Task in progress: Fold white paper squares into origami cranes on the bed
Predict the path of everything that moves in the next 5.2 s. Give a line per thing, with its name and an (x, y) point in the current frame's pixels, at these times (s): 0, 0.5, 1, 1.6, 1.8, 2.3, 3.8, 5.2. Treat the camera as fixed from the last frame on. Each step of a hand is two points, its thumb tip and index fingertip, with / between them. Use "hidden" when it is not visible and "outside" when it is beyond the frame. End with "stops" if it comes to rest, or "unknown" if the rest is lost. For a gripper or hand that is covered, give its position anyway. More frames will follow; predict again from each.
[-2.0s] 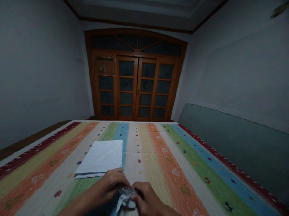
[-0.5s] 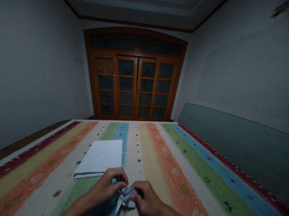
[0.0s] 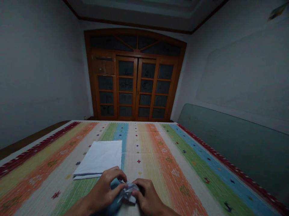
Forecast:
white origami crane: (129, 193) (129, 189) (131, 184) (131, 184) (132, 184) (131, 183) (134, 192) (133, 178)
left hand: (124, 183)/(126, 184) (125, 180)/(126, 181) (129, 178)/(129, 178) (134, 191)/(134, 181) (136, 190)/(134, 186) (132, 189)/(130, 186) (128, 189)/(132, 192) (131, 192)/(134, 187)
right hand: (131, 191)/(130, 192) (129, 192)/(128, 188) (131, 187)/(131, 191) (131, 188)/(129, 188) (131, 189)/(130, 190) (130, 188)/(130, 190) (128, 200)/(134, 191) (130, 185)/(139, 186)

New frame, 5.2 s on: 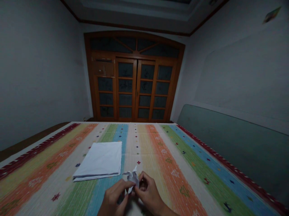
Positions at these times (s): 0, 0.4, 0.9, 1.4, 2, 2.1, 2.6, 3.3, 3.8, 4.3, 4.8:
white origami crane: (133, 179) (132, 178) (131, 178) (144, 159) (168, 150) (169, 151) stops
white paper square: (101, 159) (101, 159) (101, 159) (101, 159) (101, 159) (101, 159) (101, 159) (101, 160) (113, 173) (123, 185) (135, 185)
left hand: (131, 193)/(134, 188) (130, 186)/(129, 192) (127, 193)/(135, 188) (116, 176)/(120, 177) (116, 172)/(114, 169) (116, 171)/(114, 169) (114, 172)/(115, 171) (113, 169)/(114, 170) (122, 188)/(128, 186) unknown
right hand: (130, 186)/(138, 187) (128, 190)/(136, 188) (128, 188)/(136, 191) (144, 163)/(147, 167) (168, 153)/(171, 155) (169, 154)/(171, 156) (167, 155)/(173, 154) (168, 158)/(167, 158) (148, 186)/(139, 171) (149, 188)/(137, 188) (149, 183)/(140, 179)

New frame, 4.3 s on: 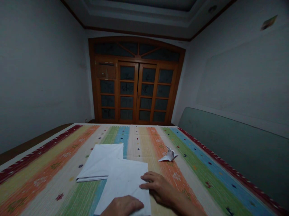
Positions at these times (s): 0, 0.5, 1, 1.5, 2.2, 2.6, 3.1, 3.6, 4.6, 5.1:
white paper square: (126, 186) (137, 186) (139, 186) (139, 185) (140, 187) (140, 187) (138, 180) (138, 174) (137, 177) (138, 183)
right hand: (150, 190)/(139, 190) (150, 185)/(142, 180) (139, 202)/(136, 176) (145, 183)/(146, 166) (159, 179)/(150, 171) (161, 181)/(151, 176) (157, 184)/(153, 186) (155, 179)/(157, 182) (149, 193)/(144, 176) (152, 192)/(149, 184)

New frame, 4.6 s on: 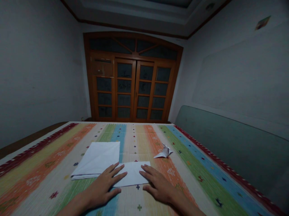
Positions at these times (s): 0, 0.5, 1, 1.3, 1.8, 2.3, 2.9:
white paper square: (133, 173) (133, 179) (134, 180) (134, 180) (134, 180) (138, 176) (141, 175)
left hand: (120, 192)/(127, 174) (118, 206)/(126, 183) (118, 201)/(126, 186) (120, 203)/(125, 194) (117, 199)/(124, 196) (122, 184)/(127, 176) (122, 192)/(135, 189)
right hand: (144, 189)/(140, 172) (147, 187)/(144, 180) (139, 200)/(137, 189) (139, 192)/(138, 191) (139, 191)/(138, 191) (139, 190)/(138, 191) (140, 191)/(135, 191)

